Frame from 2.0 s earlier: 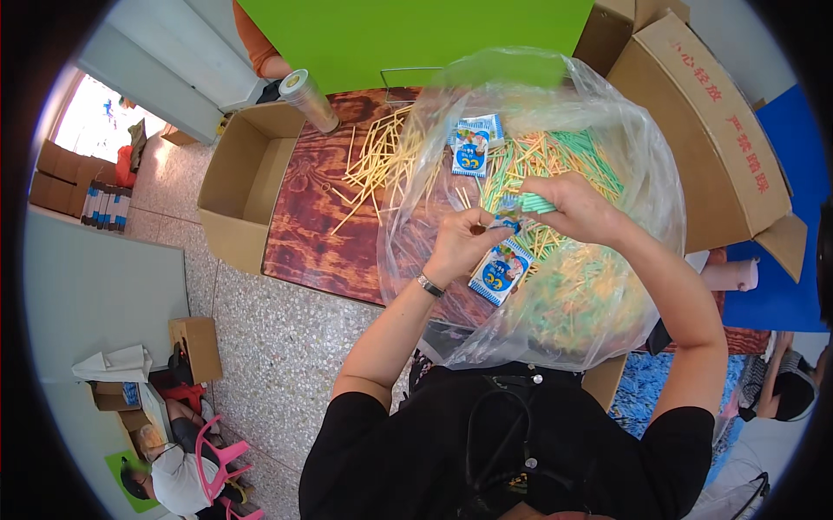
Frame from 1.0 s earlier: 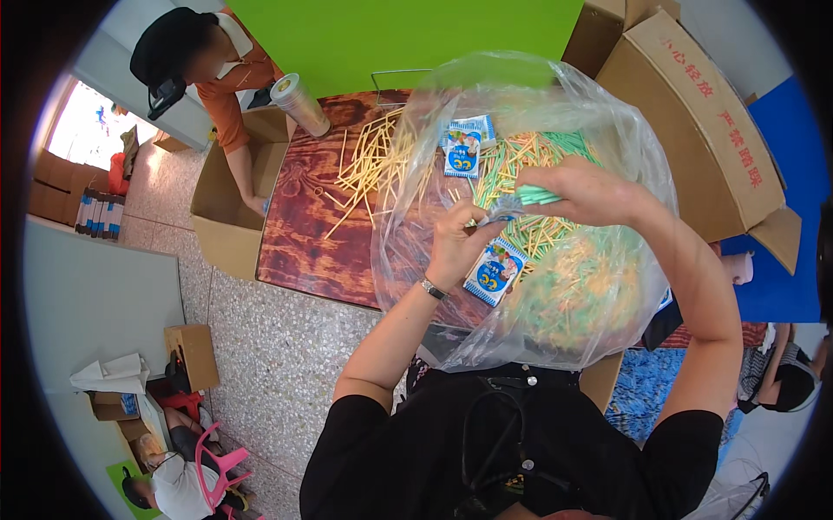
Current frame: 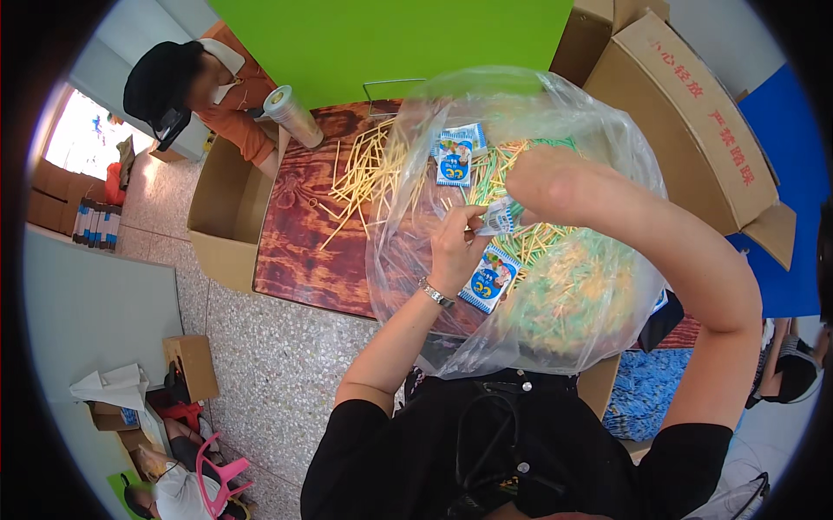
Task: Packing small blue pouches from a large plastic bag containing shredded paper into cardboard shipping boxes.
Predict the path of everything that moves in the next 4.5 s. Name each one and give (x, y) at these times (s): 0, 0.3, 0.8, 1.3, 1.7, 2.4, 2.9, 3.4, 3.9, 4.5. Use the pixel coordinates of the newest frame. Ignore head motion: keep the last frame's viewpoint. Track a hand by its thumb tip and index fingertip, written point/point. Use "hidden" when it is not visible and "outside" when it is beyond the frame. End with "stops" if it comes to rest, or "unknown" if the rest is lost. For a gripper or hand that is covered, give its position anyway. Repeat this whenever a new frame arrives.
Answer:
small blue pouch: (498, 218) (487, 206) (448, 159) (455, 169) stops
small blue pouch: (488, 279) (488, 279) (488, 279) (494, 271) (505, 254) (519, 240) (516, 224) (510, 216) (489, 217) (486, 219)
left hand: (491, 230)/(483, 211) (492, 225)/(484, 206) (451, 175)/(449, 171) (465, 193)/(454, 184) (500, 259)/(484, 261) (509, 240)/(499, 241) (510, 238)/(501, 238) (508, 229)/(500, 231) (492, 228)/(483, 229) (488, 232)/(481, 230)
right hand: (540, 223)/(544, 197) (529, 200)/(513, 167) (498, 225)/(504, 213) (516, 255)/(516, 248) (517, 235)/(517, 230) (527, 225)/(531, 222) (571, 149)/(566, 138) (574, 147)/(572, 144) (568, 156)/(558, 158) (565, 154)/(571, 149)

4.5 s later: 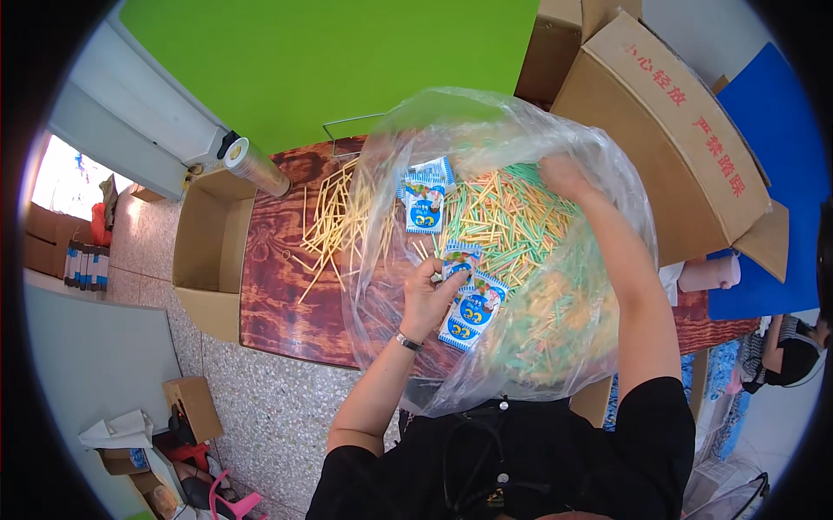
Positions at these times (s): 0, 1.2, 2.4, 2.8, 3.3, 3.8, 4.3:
small blue pouch: (457, 265) (469, 273) (457, 236) (427, 224) (424, 213) stops
small blue pouch: (478, 305) (478, 305) (478, 305) (478, 305) (474, 304) (478, 303) (488, 284)
left hand: (462, 274)/(455, 273) (468, 277)/(450, 280) (438, 253)/(441, 248) (418, 239)/(419, 235) (430, 230)/(414, 211) (468, 291)/(463, 280) (483, 280)/(472, 290)
right hand: (539, 175)/(545, 168) (511, 286)/(527, 270) (488, 251)/(476, 200) (443, 217)/(445, 206) (485, 272)/(490, 255) (499, 278)/(501, 270) (491, 272)/(494, 261)

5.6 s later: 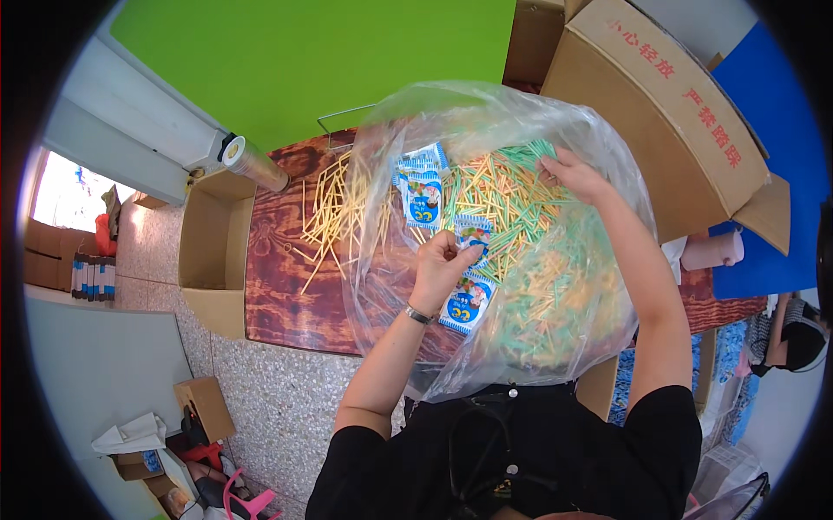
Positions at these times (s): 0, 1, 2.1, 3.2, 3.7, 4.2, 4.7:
small blue pouch: (471, 243) (375, 243) (429, 240) (427, 205) stops
small blue pouch: (466, 303) (466, 303) (466, 303) (467, 292) (471, 267) (469, 252) (484, 253)
bunch of green candy straws: (544, 155) hidden (442, 225) hidden hidden hidden hidden
left hand: (475, 251)/(461, 257) (386, 241)/(379, 232) (434, 248)/(422, 239) (456, 257)/(445, 249) (471, 268)/(465, 272) (476, 263)/(452, 268) (490, 267)/(463, 268)
right hand: (541, 160)/(537, 162) (442, 254)/(444, 249) (460, 241)/(454, 210) (484, 269)/(489, 262) (479, 258)/(482, 248) (561, 160)/(561, 161) (573, 180)/(567, 165)

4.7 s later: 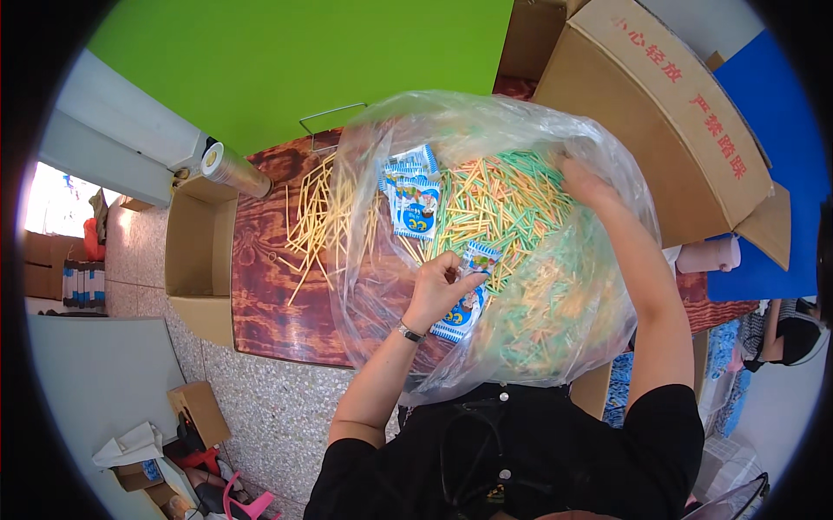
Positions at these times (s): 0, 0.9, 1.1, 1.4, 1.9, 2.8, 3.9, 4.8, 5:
small blue pouch: (476, 264) (470, 268) (457, 265) (450, 272) (471, 289) (446, 303) (393, 297) (370, 305) (366, 293)
bunch of green candy straws: hidden hidden (554, 180) (532, 174) (481, 230) (502, 188) (542, 182) hidden hidden
left hand: (482, 277)/(455, 278) (473, 278)/(449, 283) (464, 275)/(440, 283) (455, 281)/(441, 283) (483, 295)/(485, 281) (457, 305)/(459, 292) (406, 290)/(407, 276) (391, 299)/(385, 284) (383, 290)/(375, 279)
right hand: (567, 181)/(560, 165) (554, 164)/(554, 152) (546, 161)/(528, 166) (519, 179)/(512, 175) (474, 211)/(463, 206) (487, 192)/(492, 201) (530, 183)/(529, 185) (416, 257)/(419, 248) (416, 266)/(421, 264)

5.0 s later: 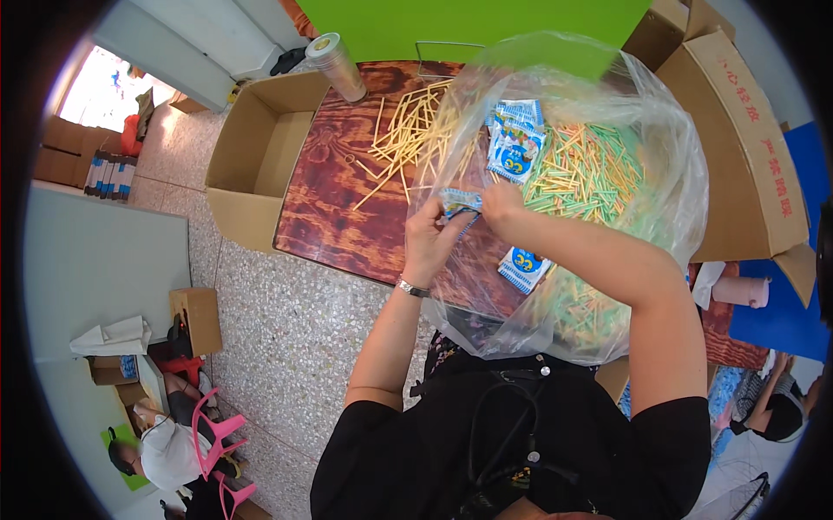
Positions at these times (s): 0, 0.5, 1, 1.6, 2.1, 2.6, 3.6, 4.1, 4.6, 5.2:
small blue pouch: (461, 205) (482, 201) (503, 188) (520, 168) (514, 150) (510, 160) stops
small blue pouch: (525, 266) (525, 266) (525, 266) (525, 266) (527, 269) (526, 261) (573, 242) (553, 221) stops
left hand: (468, 213)/(463, 201) (485, 211)/(475, 199) (505, 209)/(492, 188) (509, 192)/(504, 168) (511, 200)/(520, 182) (519, 220)/(520, 206) (548, 238)/(539, 237) (535, 236)/(527, 232) (544, 236)/(534, 233) (546, 236)/(531, 233)
right hand: (491, 209)/(495, 210) (529, 205)/(538, 189) (535, 203)/(533, 165) (531, 165)/(534, 155) (540, 235)/(553, 222) (544, 241)/(553, 225) (566, 234)/(564, 222) (617, 173)/(615, 158) (619, 170)/(619, 158) (636, 145)/(622, 148)

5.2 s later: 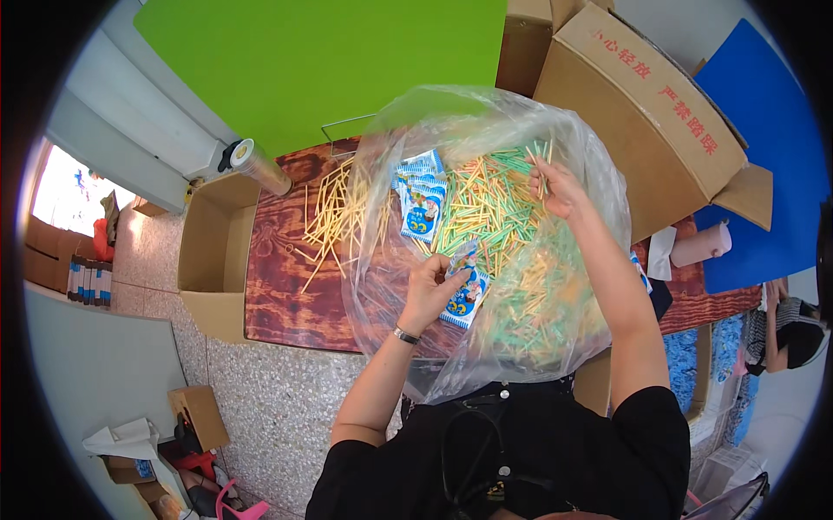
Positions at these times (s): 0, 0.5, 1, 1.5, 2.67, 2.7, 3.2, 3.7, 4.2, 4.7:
small blue pouch: (461, 260) (483, 263) (414, 223) (373, 209) (428, 276) (412, 271) (396, 280) (419, 273) (443, 270) (428, 273)
bunch of yellow and green candy straws: (541, 165) (551, 151) (557, 132) (548, 163) (456, 219) (452, 226) (421, 251) (419, 211) (415, 219) (415, 221)
left hand: (469, 273)/(455, 274) (489, 270)/(476, 268) (416, 235)/(410, 226) (375, 216)/(369, 204) (433, 276)/(433, 256) (419, 274)/(418, 256) (401, 282)/(399, 267) (411, 281)/(414, 270) (445, 281)/(442, 272) (435, 278)/(433, 269)
right hand: (538, 156)/(526, 164) (543, 146)/(537, 155) (557, 126)/(545, 128) (544, 166)/(542, 168) (451, 230)/(464, 226) (451, 234)/(461, 229) (436, 254)/(439, 251) (418, 234)/(427, 239) (408, 220)/(405, 237) (409, 226)/(400, 235)

